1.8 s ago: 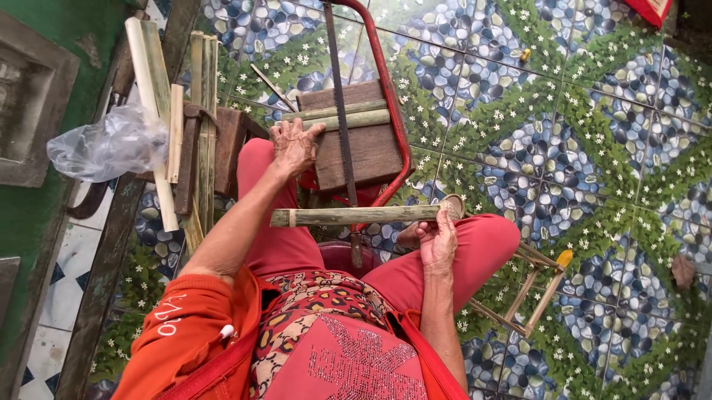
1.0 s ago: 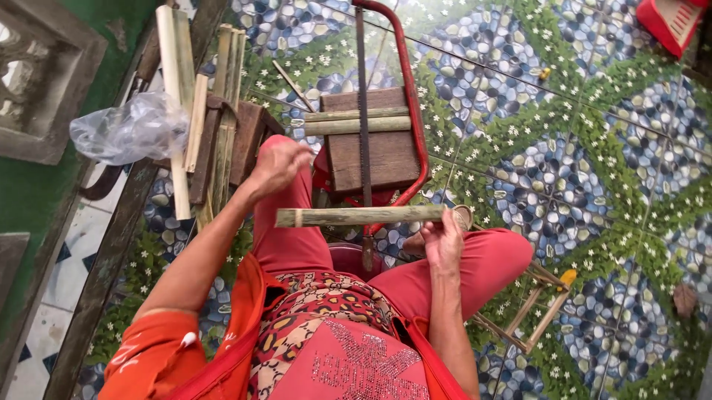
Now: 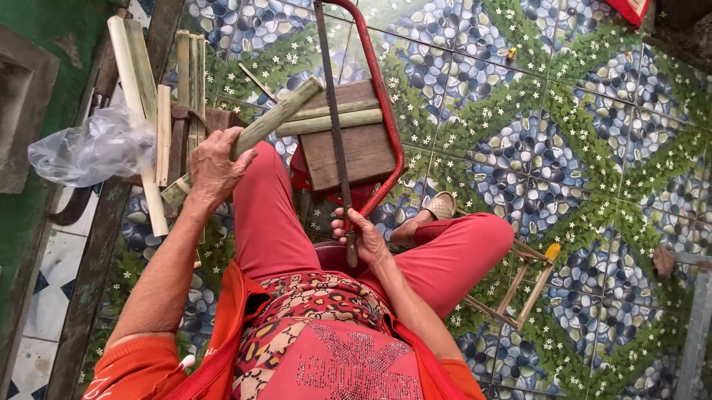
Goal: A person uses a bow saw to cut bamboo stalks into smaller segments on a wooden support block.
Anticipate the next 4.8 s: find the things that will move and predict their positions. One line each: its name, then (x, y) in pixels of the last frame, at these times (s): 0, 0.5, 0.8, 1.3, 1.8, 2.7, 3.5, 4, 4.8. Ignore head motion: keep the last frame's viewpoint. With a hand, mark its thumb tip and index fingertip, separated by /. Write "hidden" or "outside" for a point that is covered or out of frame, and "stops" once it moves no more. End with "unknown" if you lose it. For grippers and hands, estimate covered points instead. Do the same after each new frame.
red bow saw: (382, 98) (425, 89) (521, 93) (522, 96) (509, 84) (476, 90) (464, 98) (455, 100) (464, 99)
long green bamboo stalk: (245, 140) (252, 154) (304, 151) (327, 144) (334, 147) (338, 145) (334, 140) (347, 131) (347, 131)
left hand: (254, 153)/(243, 132) (258, 167)/(252, 146) (306, 163)/(305, 141) (327, 157)/(329, 131) (334, 159)/(331, 140) (277, 130)/(257, 125) (276, 164)/(264, 153) (290, 163)/(274, 128) (334, 176)/(305, 166)
right hand: (349, 209)/(337, 210) (362, 209)/(360, 210) (406, 212)/(403, 210) (408, 209)/(401, 208) (402, 205)/(396, 205) (398, 203)/(401, 206) stops

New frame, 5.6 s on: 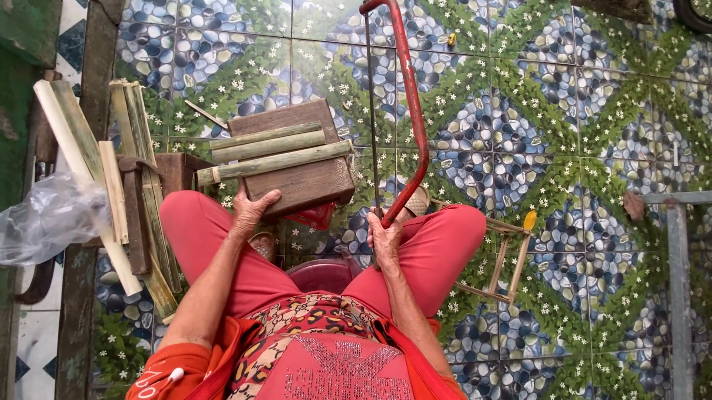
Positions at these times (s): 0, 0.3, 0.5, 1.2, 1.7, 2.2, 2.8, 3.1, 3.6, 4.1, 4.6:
red bow saw: (413, 106) (398, 115) (391, 118) (389, 108) (377, 109) (380, 105) (379, 105) (379, 103) (382, 102) (381, 108) (382, 110)
long green bamboo stalk: (275, 162) (275, 162) (275, 162) (264, 170) (262, 168) (263, 168) stops
left hand: (283, 191)/(254, 173) (270, 193)/(248, 177) (264, 196)/(236, 179) (309, 168)/(309, 155) (313, 164)/(311, 158) (314, 164)/(310, 157) (299, 156)/(295, 143) (299, 150)/(295, 144) (296, 144)/(298, 141) (217, 154)/(198, 147) (213, 148)/(203, 142)
right hand: (368, 215)/(371, 210) (362, 226)/(366, 223) (359, 232)/(365, 230) (356, 224)/(380, 216) (355, 230)/(373, 219) (356, 229)/(368, 222) stops

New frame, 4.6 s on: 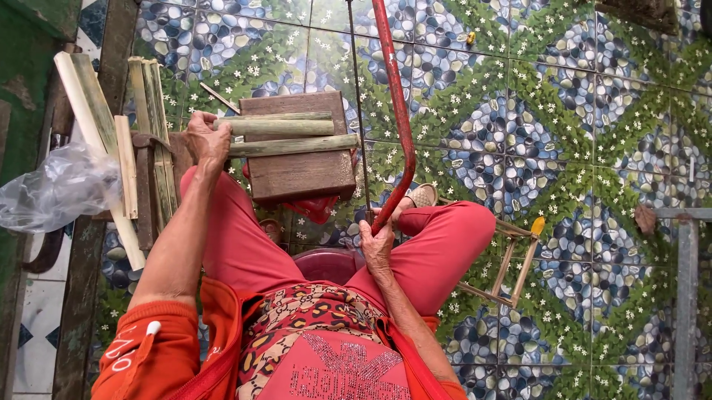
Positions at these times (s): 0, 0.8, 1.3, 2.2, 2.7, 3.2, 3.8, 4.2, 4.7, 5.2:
red bow saw: (398, 100) (397, 105) (386, 109) (377, 111) stops
short green bamboo piece: (275, 128) (293, 142) (294, 143) (295, 141) (287, 143) (297, 143) stops
left hand: (226, 128)/(217, 122) (249, 145)/(240, 136) (257, 150)/(243, 137) (340, 152)/(337, 128) (338, 150)/(337, 134) (336, 152)/(334, 135) (339, 147)/(337, 132) (340, 146)/(340, 131) (343, 145)/(342, 130) (347, 145)/(344, 128)

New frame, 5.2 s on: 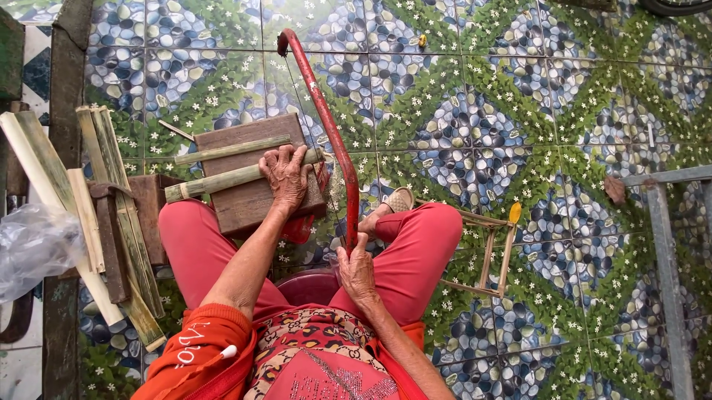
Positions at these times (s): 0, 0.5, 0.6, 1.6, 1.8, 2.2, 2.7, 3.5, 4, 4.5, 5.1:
red bow saw: (332, 130) (332, 132) (331, 132) (329, 125) (333, 135) (331, 128) (333, 136) (325, 114) (332, 124) (338, 155) (341, 158)
right hand: (337, 248)/(349, 238) (338, 247)/(350, 238) (338, 249)/(350, 240) (332, 239)/(345, 228) (337, 254)/(348, 246) (331, 242)/(344, 235) (334, 250)/(348, 243) (328, 221)/(340, 215) (330, 232)/(344, 224) (349, 277)/(359, 277) (349, 286)/(368, 268)

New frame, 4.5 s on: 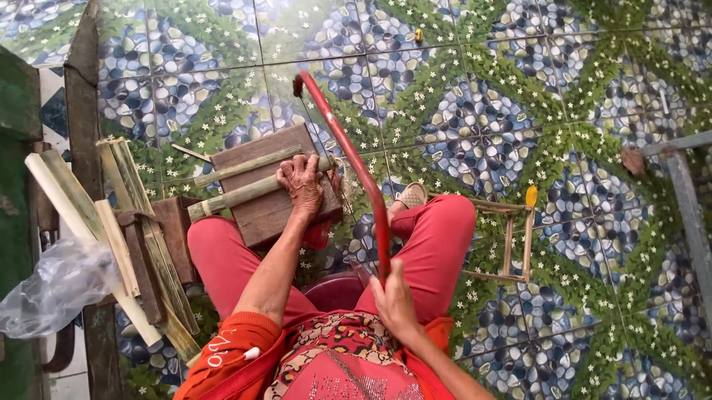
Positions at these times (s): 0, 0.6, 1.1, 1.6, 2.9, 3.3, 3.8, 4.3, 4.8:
red bow saw: (352, 158) (355, 161) (345, 155) (332, 124) (337, 143) (324, 109) (342, 136) (356, 160) (348, 159)
right hand: (374, 277)/(385, 276) (375, 285)/(391, 266) (370, 275)/(377, 260) (343, 229)/(356, 219) (356, 257)/(370, 241) (338, 209)/(351, 194) (344, 245)/(367, 223) (368, 284)/(393, 262) (366, 277)/(373, 278)

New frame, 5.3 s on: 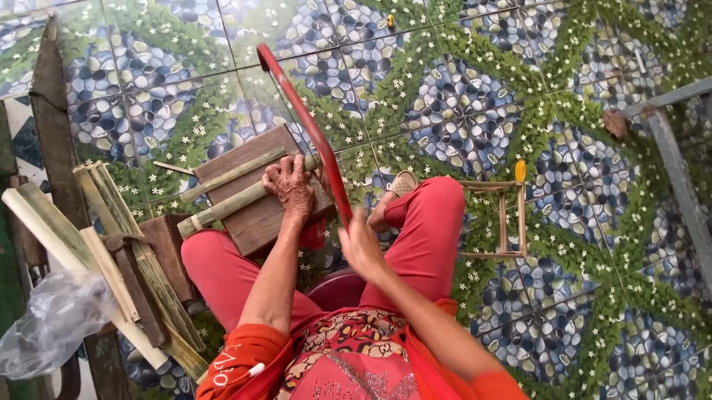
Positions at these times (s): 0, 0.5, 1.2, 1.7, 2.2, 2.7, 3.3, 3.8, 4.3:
red bow saw: (309, 122) (296, 105) (309, 113) (306, 103) (326, 134) (342, 163) (338, 158) (331, 149) (312, 116)
right hand: (334, 230)/(346, 219) (322, 203)/(334, 189) (328, 216)/(340, 203) (325, 202)/(338, 185) (338, 242)/(360, 218) (353, 261)/(371, 246) (368, 278)/(378, 273) (356, 265)/(374, 246) (330, 219)/(347, 202)

